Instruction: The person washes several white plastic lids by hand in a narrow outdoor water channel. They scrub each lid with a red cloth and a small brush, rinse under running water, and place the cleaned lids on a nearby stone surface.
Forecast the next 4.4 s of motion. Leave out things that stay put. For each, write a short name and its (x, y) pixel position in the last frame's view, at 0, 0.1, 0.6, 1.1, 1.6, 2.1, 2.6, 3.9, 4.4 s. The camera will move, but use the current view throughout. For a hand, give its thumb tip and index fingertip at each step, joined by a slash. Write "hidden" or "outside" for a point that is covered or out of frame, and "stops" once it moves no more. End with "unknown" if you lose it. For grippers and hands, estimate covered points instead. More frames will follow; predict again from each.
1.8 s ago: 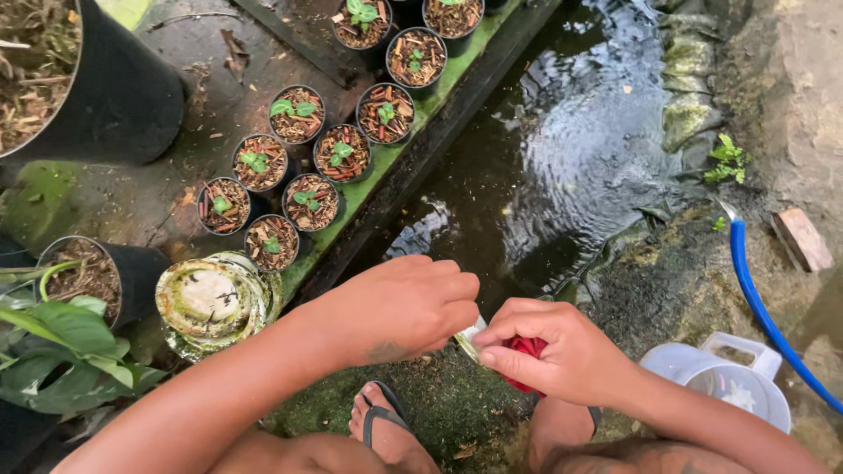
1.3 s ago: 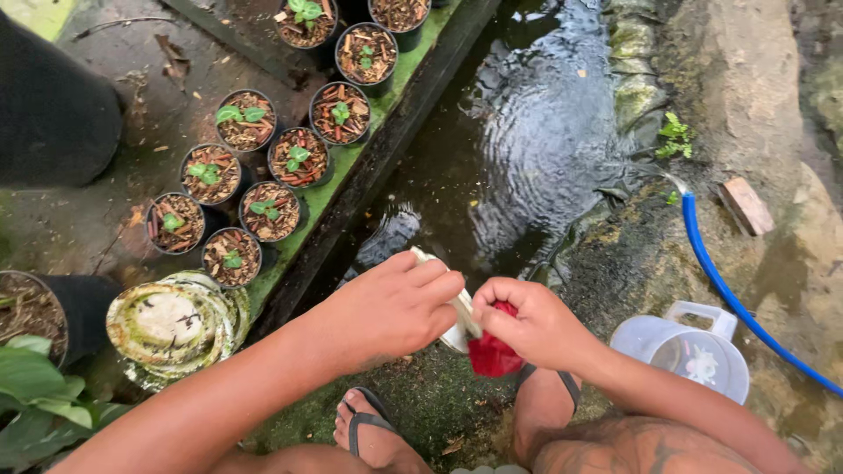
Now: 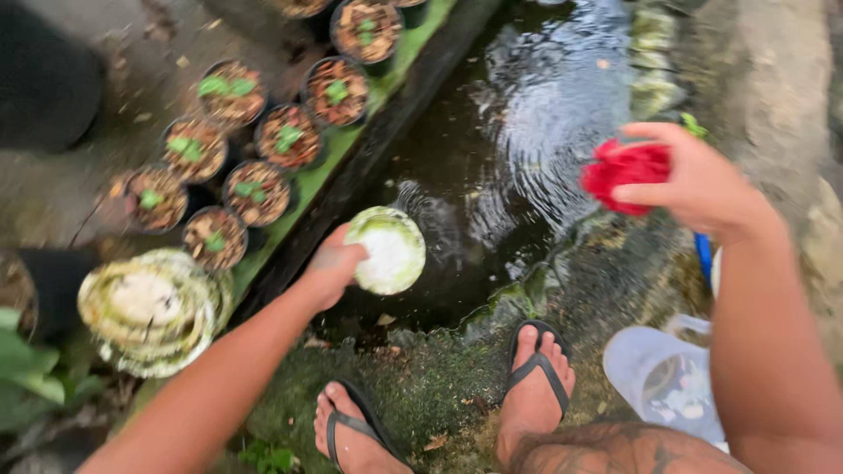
small white plastic lid: (387, 250) (389, 249) (404, 279) (422, 280) (417, 276) (426, 283) (426, 278) (423, 256) (430, 254)
red cloth: (626, 175) (533, 182) (482, 231) (426, 251) (411, 264) (414, 269) (414, 266) (414, 253) (423, 242)
left hand: (364, 255)/(369, 229) (372, 253)/(374, 227) (393, 290)/(382, 277) (405, 281)/(406, 269) (389, 269)/(416, 255) (402, 267)/(421, 256) (407, 264)/(425, 253) (400, 247)/(422, 240) (405, 245)/(426, 238)
right hand: (633, 198)/(633, 151) (542, 198)/(542, 151) (469, 202)/(469, 207) (427, 266)/(422, 238) (420, 281)/(406, 270) (428, 281)/(404, 273) (433, 279)/(411, 265) (413, 262)/(406, 251) (427, 254)/(418, 239)

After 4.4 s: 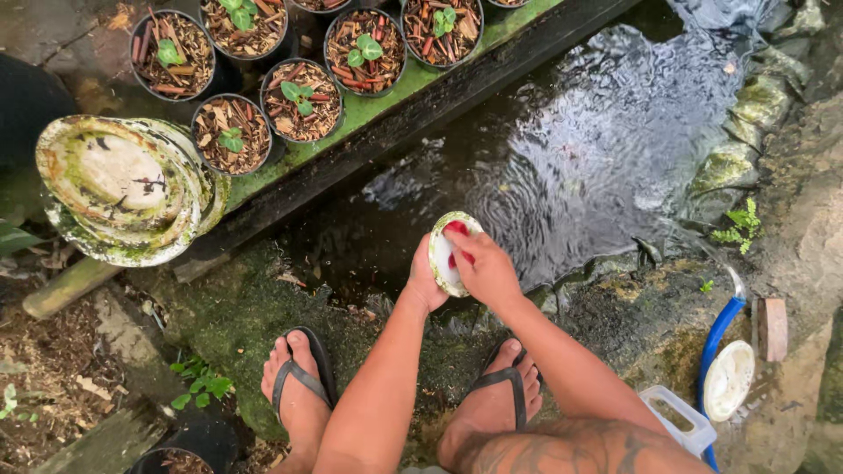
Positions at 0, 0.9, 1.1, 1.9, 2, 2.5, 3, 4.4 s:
small white plastic lid: (454, 253) (400, 251) (413, 254) (439, 248) (437, 256) (435, 254) (443, 258) (447, 259)
red cloth: (457, 241) (514, 254) (472, 242) (421, 241) (433, 230) (441, 223) (451, 272) (445, 234)
left hand: (431, 232)/(456, 233) (366, 242)/(394, 228) (383, 240)/(411, 230) (411, 233)/(440, 232) (412, 234)/(441, 232) (412, 234)/(440, 231) (422, 238)/(441, 223) (422, 233)/(454, 235)
right hand: (458, 255)/(452, 235) (520, 227)/(525, 227) (481, 231)/(469, 230) (430, 255)/(426, 247) (432, 254)/(427, 245) (442, 250)/(437, 241) (443, 253)/(436, 259) (447, 254)/(439, 241)

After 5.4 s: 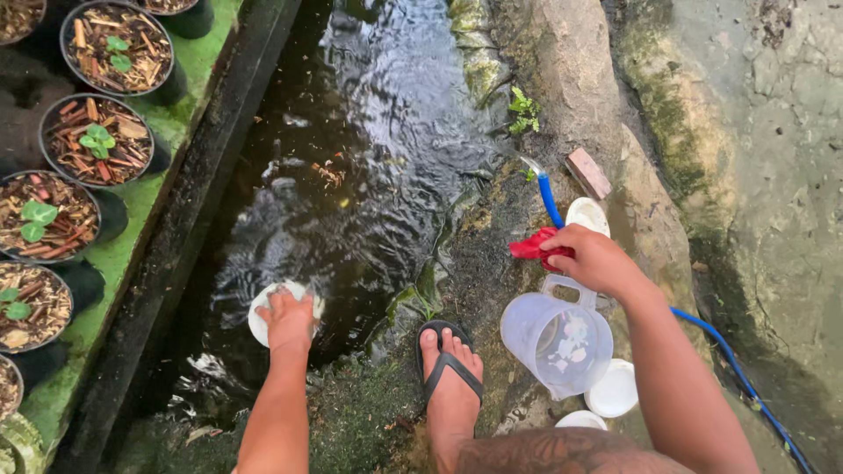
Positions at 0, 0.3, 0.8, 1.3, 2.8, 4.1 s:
small white plastic lid: (282, 313) (299, 331) (222, 315) (134, 406) (104, 372) (48, 444)
red cloth: (539, 248) (538, 263) (526, 294) stops
small wooden scrub brush: (589, 172) (589, 172) (566, 150) (385, 253) outside (332, 291)
left hand: (314, 323)/(306, 298) (320, 323)/(302, 299) (185, 293)/(223, 288) (37, 369)/(130, 352) (60, 380)/(104, 334) outside/(17, 398)
right hand: (553, 267)/(546, 249) (556, 266)/(550, 256) (562, 172)/(583, 135) (398, 263)/(380, 227) outside/(11, 449) (329, 267)/(323, 263)

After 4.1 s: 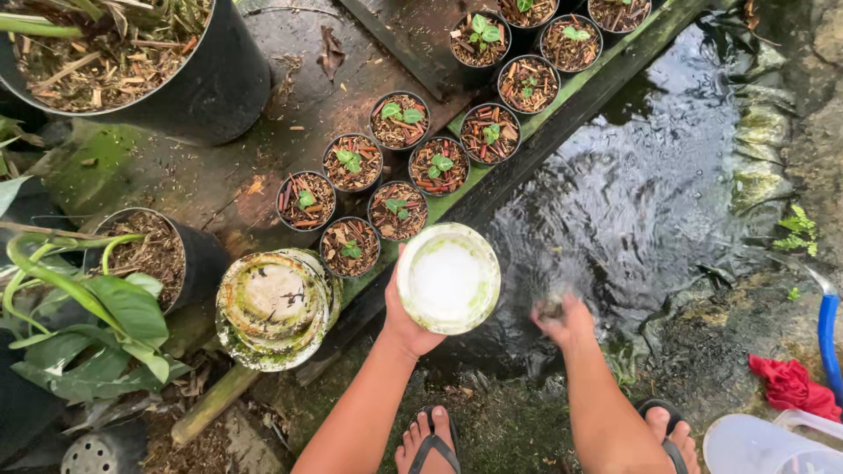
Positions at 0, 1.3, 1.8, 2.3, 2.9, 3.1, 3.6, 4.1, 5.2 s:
small white plastic lid: (448, 278) (456, 297) (461, 295) (454, 297) (463, 297) (466, 288) (460, 297) (459, 305) (438, 292)
small wooden scrub brush: (552, 308) (473, 251) (474, 240) (471, 260) (470, 298) (463, 324) (490, 257) (485, 271) (495, 245)
left hand: (405, 253)/(452, 242) (436, 275)/(467, 257) (433, 280)/(452, 252) (447, 279)/(459, 253) (451, 277)/(472, 258) (448, 276)/(472, 257) (452, 290)/(467, 264) (444, 299)/(467, 269) (403, 276)/(435, 259)
right hand: (561, 288)/(554, 283) (463, 284)/(479, 249) (477, 292)/(462, 266) (487, 295)/(460, 282) (480, 311)/(474, 292) (475, 321)/(468, 303) (491, 303)/(484, 276) (491, 307)/(485, 282) (507, 270)/(511, 240)

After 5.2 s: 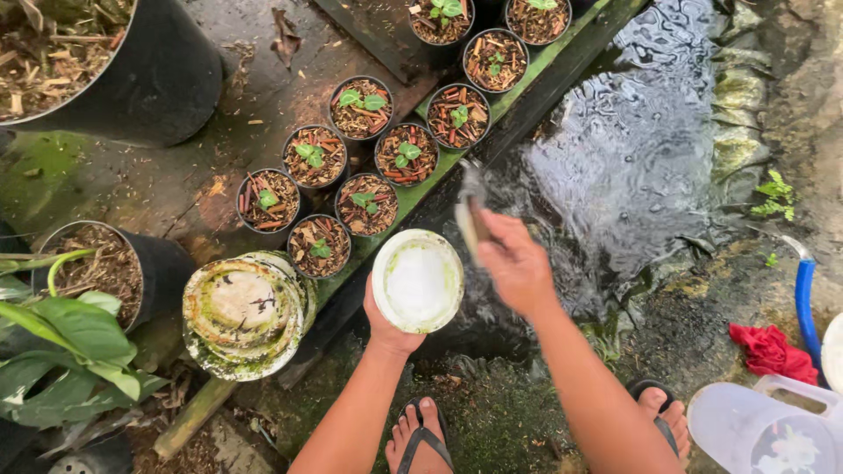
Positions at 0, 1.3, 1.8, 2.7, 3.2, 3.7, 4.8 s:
small white plastic lid: (418, 280) (438, 291) (444, 291) (414, 277) (418, 274) (426, 276) (430, 312)
small wooden scrub brush: (472, 228) (447, 270) (464, 253) (538, 286) (468, 279) (552, 285) (506, 216)
left hand: (380, 267)/(412, 246) (409, 269)/(438, 252) (411, 269)/(443, 254) (374, 265)/(411, 246) (382, 261)/(418, 244) (397, 270)/(427, 259) (406, 292)/(425, 275)
right hand: (486, 252)/(489, 221) (459, 292)/(447, 275) (464, 284)/(456, 267) (541, 282)/(540, 274) (489, 284)/(470, 258) (553, 273)/(555, 264) (511, 191)/(498, 188)

